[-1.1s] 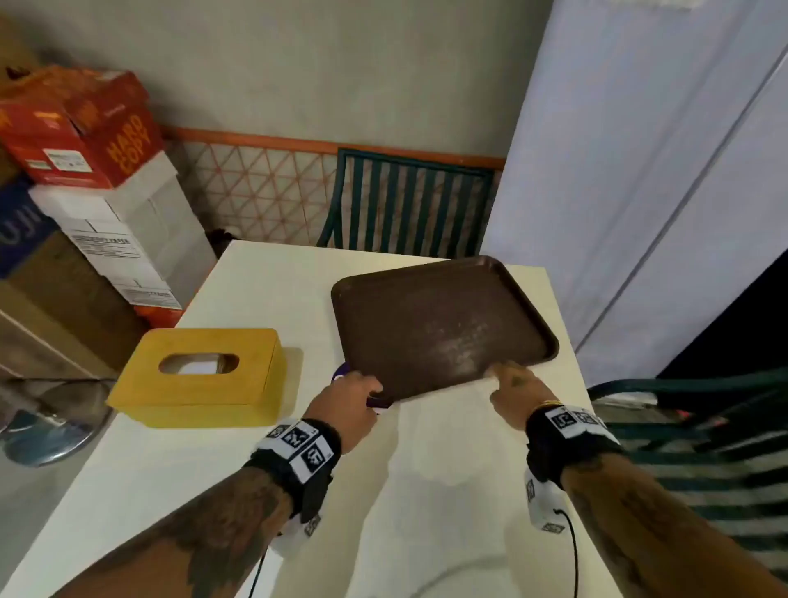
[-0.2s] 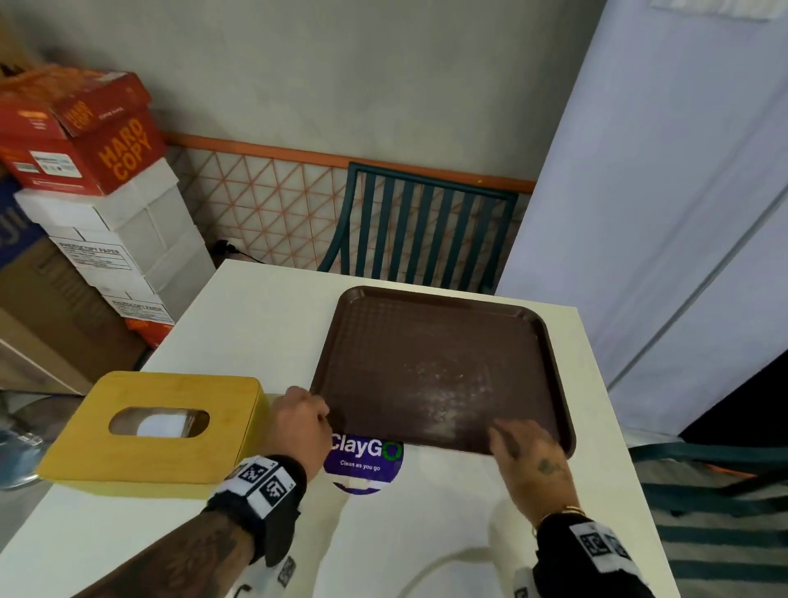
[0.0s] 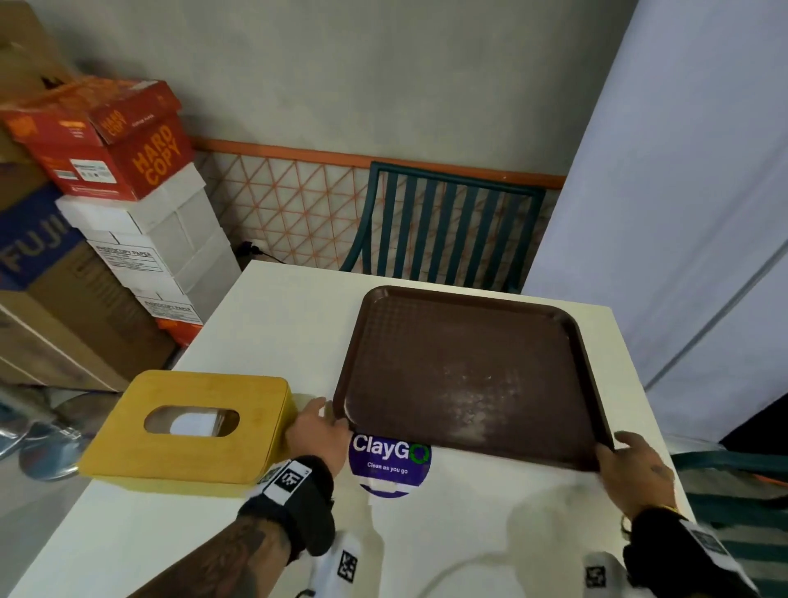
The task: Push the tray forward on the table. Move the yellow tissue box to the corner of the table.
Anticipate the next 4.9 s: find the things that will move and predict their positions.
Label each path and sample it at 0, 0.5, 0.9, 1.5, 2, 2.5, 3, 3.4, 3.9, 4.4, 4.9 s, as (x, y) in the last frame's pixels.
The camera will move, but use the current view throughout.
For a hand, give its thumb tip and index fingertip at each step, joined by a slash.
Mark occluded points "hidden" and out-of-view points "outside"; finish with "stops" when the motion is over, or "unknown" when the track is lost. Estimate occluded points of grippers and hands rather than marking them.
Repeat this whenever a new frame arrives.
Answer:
brown plastic tray: (470, 371) (461, 357) (461, 356) (457, 352) (470, 323) stops
yellow tissue box: (192, 430) (192, 430) (192, 430) (192, 430) (192, 430) (199, 425) (253, 318) (276, 283) (275, 265) stops
left hand: (345, 419)/(328, 402) (347, 396)/(335, 382) (350, 396)/(334, 379) (351, 399)/(330, 377) (262, 382)/(261, 367) (104, 484)/(95, 424) (148, 379)/(150, 356) (147, 407)/(139, 399) (146, 408)/(152, 398) (147, 409)/(147, 389) (153, 409)/(157, 391)
right hand: (602, 451)/(615, 441) (593, 435)/(587, 419) (587, 430)/(584, 414) (584, 428)/(587, 417) (387, 396)/(382, 393) (201, 493)/(207, 450) (252, 341)/(249, 318) (279, 292)/(274, 276) (277, 273)/(274, 259) stops

